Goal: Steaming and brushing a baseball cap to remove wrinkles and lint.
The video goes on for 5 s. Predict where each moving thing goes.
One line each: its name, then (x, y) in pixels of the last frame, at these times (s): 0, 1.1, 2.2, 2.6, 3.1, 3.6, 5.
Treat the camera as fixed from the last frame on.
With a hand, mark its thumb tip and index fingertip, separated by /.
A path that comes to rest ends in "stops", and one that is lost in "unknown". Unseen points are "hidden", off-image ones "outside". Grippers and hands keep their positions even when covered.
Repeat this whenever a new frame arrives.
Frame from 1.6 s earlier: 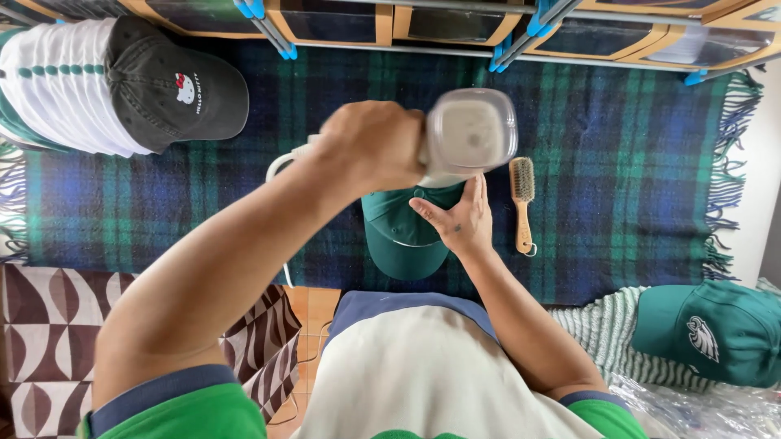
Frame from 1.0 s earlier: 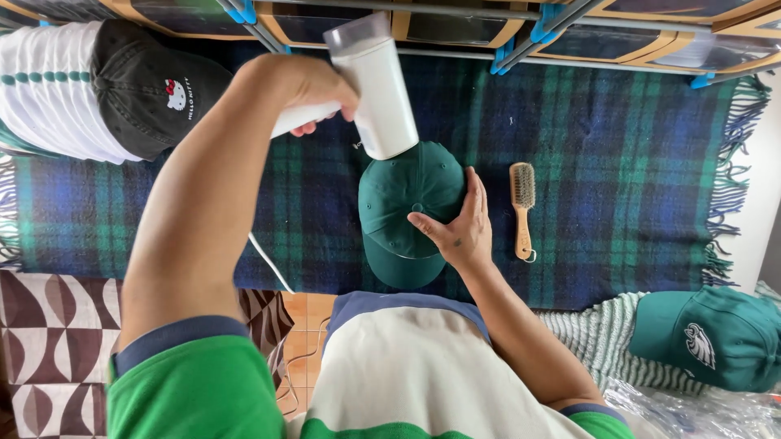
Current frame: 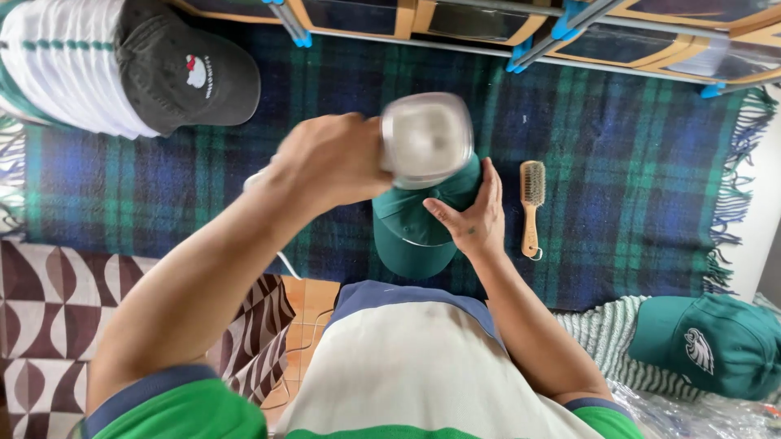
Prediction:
white handheld garment steamer: (417, 144) (353, 111) (393, 169) (322, 176) (330, 174) (329, 159) (329, 178)
left hand: (387, 178)/(372, 151) (345, 138)/(332, 146) (361, 207)/(353, 173) (324, 200)/(324, 188) (335, 197)/(333, 193) (331, 183)/(330, 181) (323, 205)/(312, 195)
right hand: (427, 206)/(490, 161) (443, 172)/(454, 136) (464, 160)/(459, 136) (467, 158)/(463, 133) (467, 157)/(464, 132) (465, 158)/(462, 134) (472, 156)/(464, 134)

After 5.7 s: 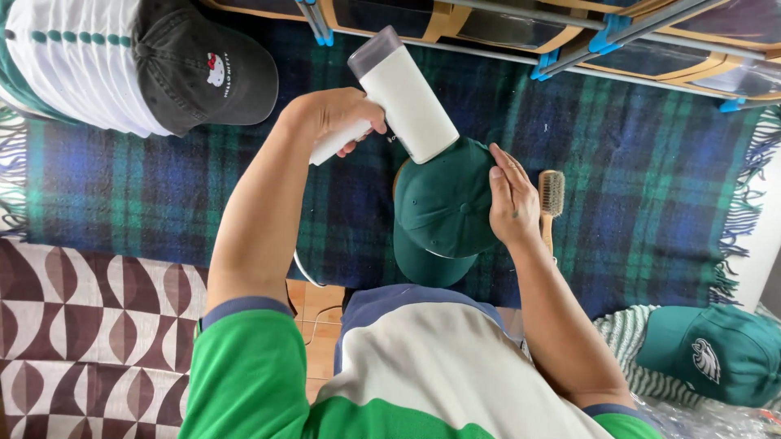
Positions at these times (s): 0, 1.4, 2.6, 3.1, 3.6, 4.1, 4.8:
white handheld garment steamer: (398, 102) (365, 228) (377, 268) (377, 266) (364, 257) (430, 261) (377, 272)
left hand: (384, 131)/(365, 134) (355, 270)/(343, 239) (406, 285)/(397, 284) (400, 281)/(397, 281) (383, 277)/(370, 256) (405, 286)/(394, 272) (409, 285)/(397, 264)
right hand: (499, 170)/(495, 146) (464, 178)/(462, 148) stops

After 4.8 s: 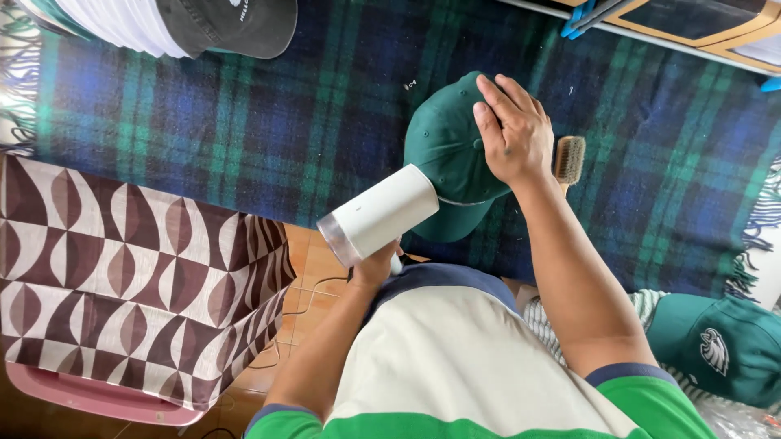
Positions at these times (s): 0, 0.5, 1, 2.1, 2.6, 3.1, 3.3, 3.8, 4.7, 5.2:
white handheld garment steamer: (379, 217) (352, 133) (471, 207) (544, 193) (562, 188) (559, 195) (598, 142) (555, 229) (515, 239) (511, 251)
left hand: (411, 233)/(401, 212) (365, 160)/(358, 150) (473, 249)/(470, 235) (524, 75)/(496, 85) (516, 78)/(486, 75) (514, 80)/(489, 93) (519, 78)/(494, 86) (515, 76)/(490, 79) (516, 78)/(491, 79) (509, 81)/(501, 73)
right hand: (481, 107)/(481, 81) (490, 105)/(494, 79) (459, 272)/(493, 222) (526, 237)/(540, 242) (546, 234)/(562, 263) (547, 239)/(559, 259) (581, 181)/(564, 186) (547, 251)/(525, 248) (489, 271)/(535, 249) (486, 251)/(515, 247)

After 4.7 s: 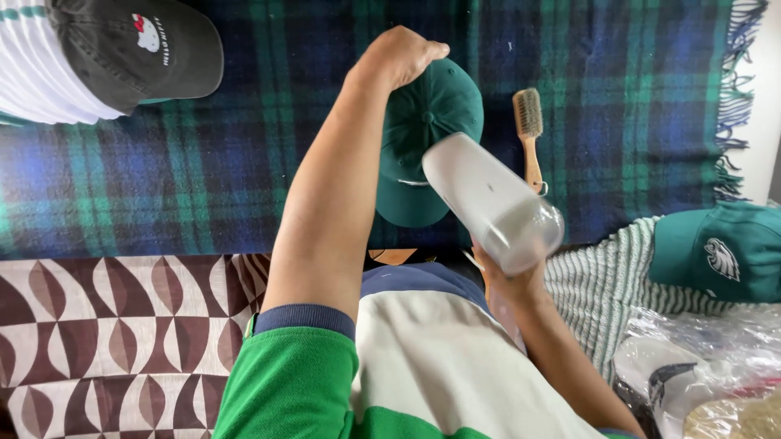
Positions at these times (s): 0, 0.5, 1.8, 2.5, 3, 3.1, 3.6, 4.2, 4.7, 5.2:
white handheld garment steamer: (491, 204) (493, 218) (506, 148) (534, 176) (480, 22) (482, 13) (520, 60) (508, 203) (412, 235) (349, 213)
left hand: (444, 47)/(423, 55) (439, 51)/(430, 46) (441, 50)/(421, 58) (421, 44)/(415, 69) (433, 73)/(408, 65) (423, 52)/(408, 63) (417, 55)/(407, 63) (364, 176)/(367, 172) (362, 200)/(370, 201) (351, 196)/(372, 198)
right hand: (475, 243)/(513, 208) (470, 225)/(496, 212) (500, 194)/(521, 170) (520, 200)/(513, 210) (466, 85)/(507, 74) (466, 82)/(507, 65) (523, 80)/(521, 102) (511, 239)/(515, 230) (445, 269)/(445, 234) (372, 240)/(390, 212)

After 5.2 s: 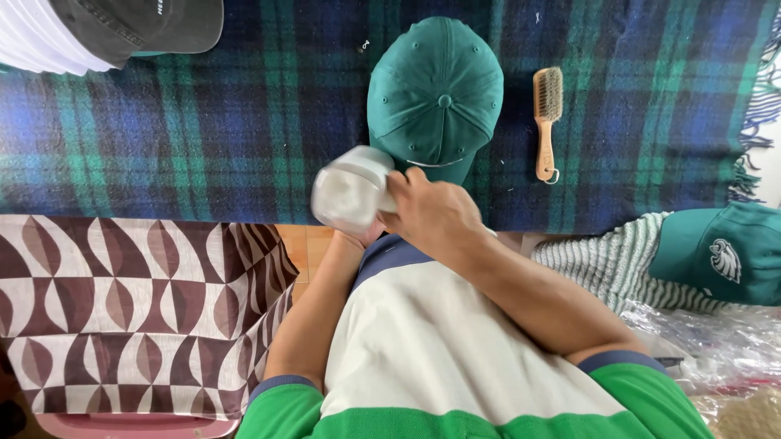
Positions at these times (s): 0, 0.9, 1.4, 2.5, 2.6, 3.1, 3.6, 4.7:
white handheld garment steamer: (358, 190) (476, 212) (345, 174) (456, 215) (423, 209) (499, 222) (547, 106) (534, 158)
left hand: (359, 169)/(380, 173) (372, 169)/(382, 166) (357, 169)/(383, 171) (371, 171)/(379, 171) (370, 171)/(377, 168) (351, 117)/(343, 90) (465, 23)/(464, 22) (465, 16)/(452, 24)
right hand: (380, 220)/(401, 191) (502, 240)/(507, 221) (389, 194)/(396, 178) (485, 243)/(488, 220) (452, 241)/(452, 205) (474, 241)/(484, 206) (527, 155)/(535, 141) (524, 176)/(512, 190)

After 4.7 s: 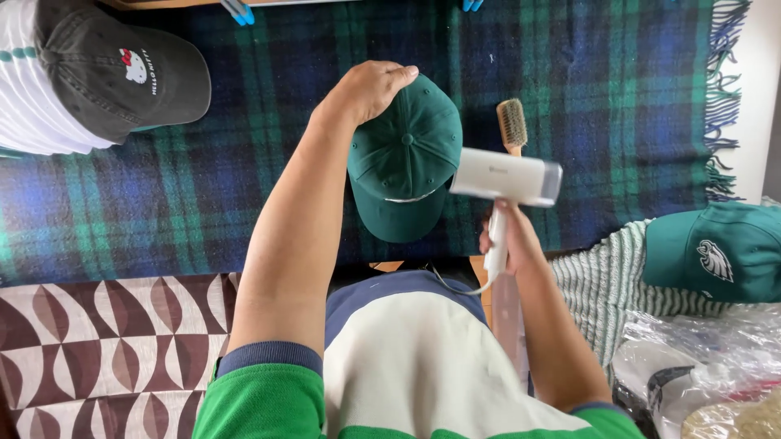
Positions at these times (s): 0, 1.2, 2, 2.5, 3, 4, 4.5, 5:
white handheld garment steamer: (504, 182) (496, 195) (382, 176) (394, 213) (460, 202) (331, 225) (355, 246) (378, 177)
left hand: (413, 68)/(407, 74) (414, 68)/(408, 73) (398, 245)/(387, 217) (381, 260)/(359, 246) (435, 230)/(409, 212) (361, 241)/(364, 245) (379, 261)/(324, 260) (361, 220)/(332, 197)
right hand: (497, 199)/(488, 214) (475, 224)/(516, 185) (401, 260)/(403, 212) (383, 99)/(372, 77) (383, 102)/(370, 80) (382, 107)/(373, 82) (381, 102)/(372, 79) (383, 94)/(372, 82)

